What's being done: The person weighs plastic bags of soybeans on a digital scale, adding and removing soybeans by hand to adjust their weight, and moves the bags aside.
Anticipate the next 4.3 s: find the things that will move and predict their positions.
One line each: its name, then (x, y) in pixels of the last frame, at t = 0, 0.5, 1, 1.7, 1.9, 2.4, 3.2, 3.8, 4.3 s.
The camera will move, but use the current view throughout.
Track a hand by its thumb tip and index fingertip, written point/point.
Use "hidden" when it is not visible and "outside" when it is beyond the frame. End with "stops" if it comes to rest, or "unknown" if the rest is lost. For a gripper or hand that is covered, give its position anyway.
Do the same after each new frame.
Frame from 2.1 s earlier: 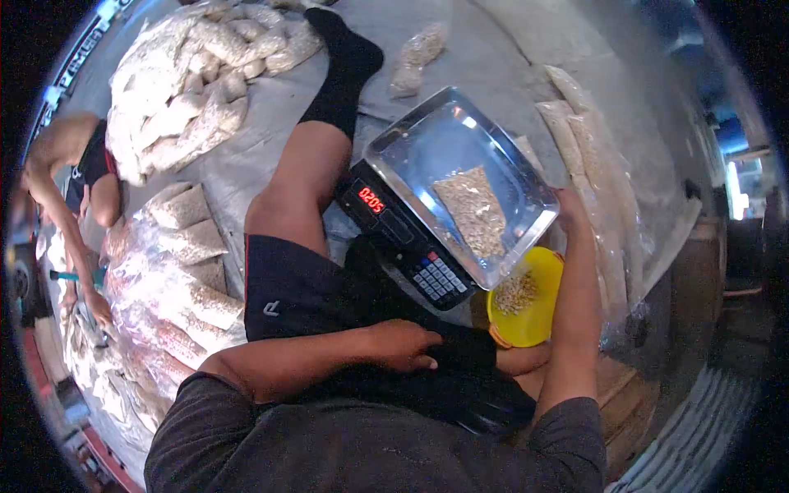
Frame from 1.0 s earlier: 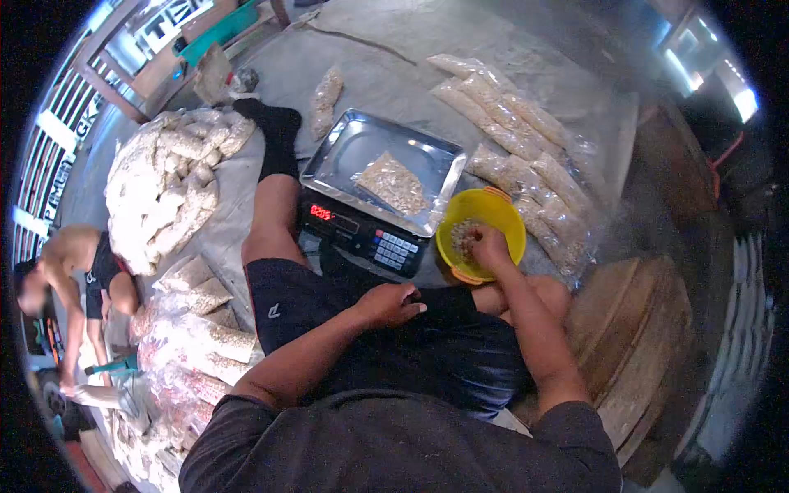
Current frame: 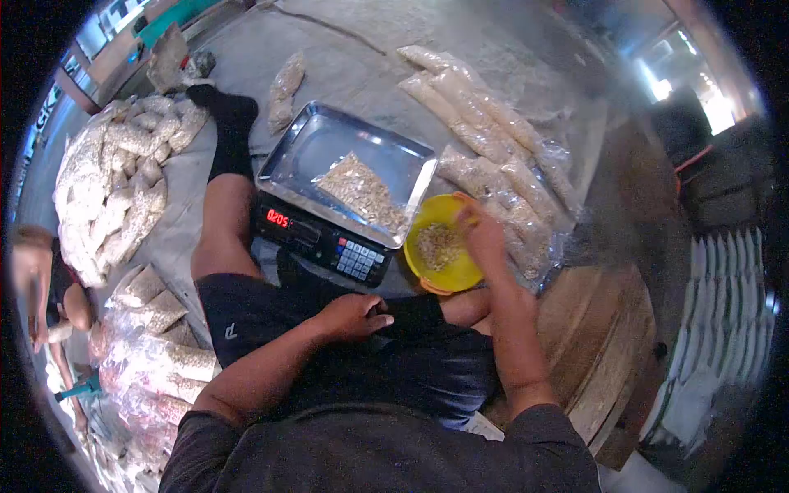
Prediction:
clear plastic bag of soybeans: (360, 192) (360, 192) (360, 192) (360, 192) (360, 192) (360, 192) (360, 192) (360, 192) (287, 208)
clear plastic bag of soybeans: (466, 173) (470, 169) (469, 176) (465, 177) (465, 177) (465, 177) (465, 177) (465, 173) (517, 215)
left hand: (389, 322)/(381, 311) (399, 303)/(392, 289) (408, 245)/(413, 228) (410, 304)/(413, 291) (390, 357)/(386, 347) (398, 344)/(393, 335) (398, 330)/(388, 324) (410, 267)/(420, 246) (213, 227)/(209, 220)
right hand: (460, 219)/(464, 219) (495, 171)/(502, 174) (495, 177)/(502, 181) (458, 215)/(462, 210) (431, 235)/(431, 230) (449, 239)/(450, 235) (474, 204)/(486, 210) (491, 173)/(495, 174) (535, 175)/(537, 172)

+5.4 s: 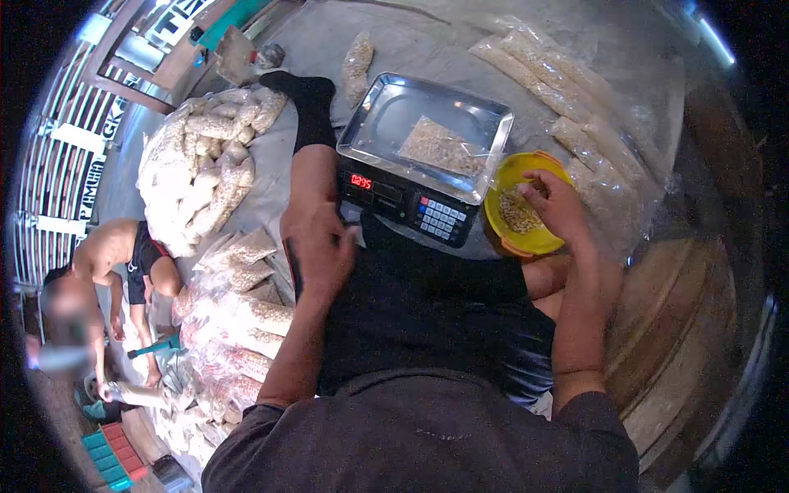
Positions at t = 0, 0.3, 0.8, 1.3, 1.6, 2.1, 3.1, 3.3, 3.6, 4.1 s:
clear plastic bag of soybeans: (440, 147) (440, 147) (454, 148) (439, 143) (433, 141) (437, 142) (424, 141) (419, 153) (260, 254) (244, 248)
left hand: (356, 231)/(338, 212) (494, 307)/(502, 286) (443, 157)/(448, 135) (441, 168)/(448, 142) (437, 166)/(441, 141) (438, 264)/(447, 244) (469, 169)/(483, 152) (403, 158)/(404, 142) (228, 237)/(222, 235) (228, 273)/(219, 272)
right hand: (524, 189)/(529, 180) (520, 185)/(519, 177) (488, 188)/(482, 166) (464, 177)/(479, 174) (484, 183)/(502, 191) (606, 170)/(614, 174) (645, 209)/(643, 217) (643, 206)/(643, 213) (644, 203)/(646, 207) (629, 122)/(631, 112)

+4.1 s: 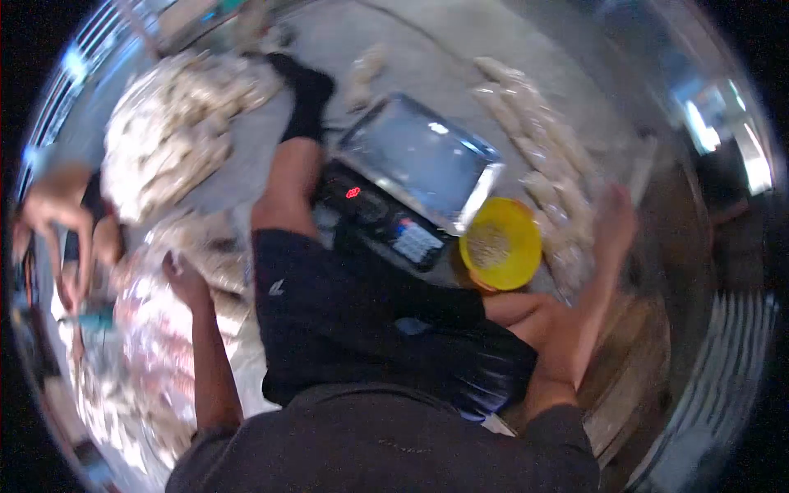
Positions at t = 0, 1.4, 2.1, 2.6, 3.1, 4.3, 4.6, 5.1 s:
clear plastic bag of soybeans: (579, 222) (436, 178) (436, 180) (434, 177) (437, 178) (418, 165) stops
left hand: (185, 254)/(174, 250) (496, 225)/(504, 207) (471, 212)/(477, 203) (452, 191)/(462, 180) (443, 183)/(451, 173) (443, 323)/(438, 295) (444, 321)/(441, 295) (465, 212)/(476, 199)
right hand: (608, 194)/(611, 186) (496, 224)/(498, 211) (477, 232)/(484, 211) (459, 220)/(466, 212) (477, 222)/(485, 230) (510, 234)/(511, 233) (492, 247)/(497, 244) (570, 254)/(574, 259)

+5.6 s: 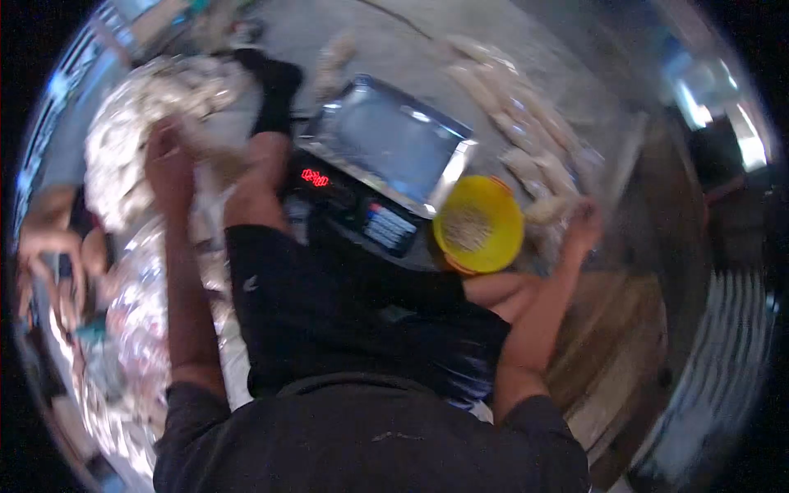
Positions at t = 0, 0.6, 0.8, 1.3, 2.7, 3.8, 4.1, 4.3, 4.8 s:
clear plastic bag of soybeans: (219, 158) (169, 219) stops
clear plastic bag of soybeans: (549, 212) (412, 158) (411, 171) (410, 173) (404, 156) (400, 155) (400, 155) (400, 155) (386, 154)
left hand: (186, 130)/(187, 121) (151, 233)/(149, 234) (167, 226)/(148, 228) (433, 294)/(436, 262) (412, 181)/(421, 167) (388, 309)/(391, 289) (400, 297)/(399, 278) (413, 283)/(411, 269) (394, 165)/(400, 153)
right hand: (581, 205)/(584, 204) (476, 172)/(475, 174) (477, 192)/(480, 188) (472, 217)/(479, 205) (423, 203)/(432, 204) (569, 238)/(576, 236) (566, 264)/(575, 263) (571, 258)/(580, 257) (580, 254)/(587, 253)

